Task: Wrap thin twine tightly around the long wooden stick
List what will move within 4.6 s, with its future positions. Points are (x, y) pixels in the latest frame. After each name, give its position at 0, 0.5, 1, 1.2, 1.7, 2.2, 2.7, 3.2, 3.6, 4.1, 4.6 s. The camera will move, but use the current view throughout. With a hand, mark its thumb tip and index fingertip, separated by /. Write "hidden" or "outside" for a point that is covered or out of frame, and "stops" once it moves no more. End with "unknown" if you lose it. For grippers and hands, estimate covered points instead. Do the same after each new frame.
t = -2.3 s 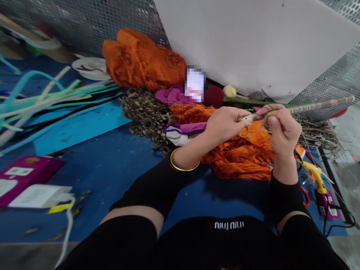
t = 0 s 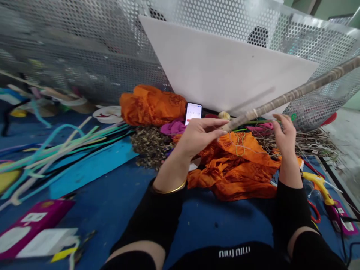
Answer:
long wooden stick with purple end: (233, 124) (243, 124) (244, 133) (245, 134) (241, 133) (242, 141) (244, 143) (244, 137) (222, 128) (221, 129) (239, 128)
left hand: (227, 132)/(230, 122) (239, 131)/(241, 125) (241, 136)/(243, 133) (242, 137)/(242, 135) (238, 136)/(238, 135) (241, 142)/(240, 142) (239, 146)/(241, 138) (236, 138)/(240, 135) (214, 131)/(217, 127) (212, 133)/(216, 127) (232, 132)/(238, 124)
right hand: (271, 122)/(270, 118) (250, 143)/(245, 148) (251, 136)/(246, 148) (249, 140)/(242, 151) (253, 137)/(247, 145) (251, 136)/(245, 145) (250, 131)/(247, 141) (269, 122)/(263, 132) (315, 116)/(313, 125) (307, 114)/(307, 127) (233, 139)/(235, 141)

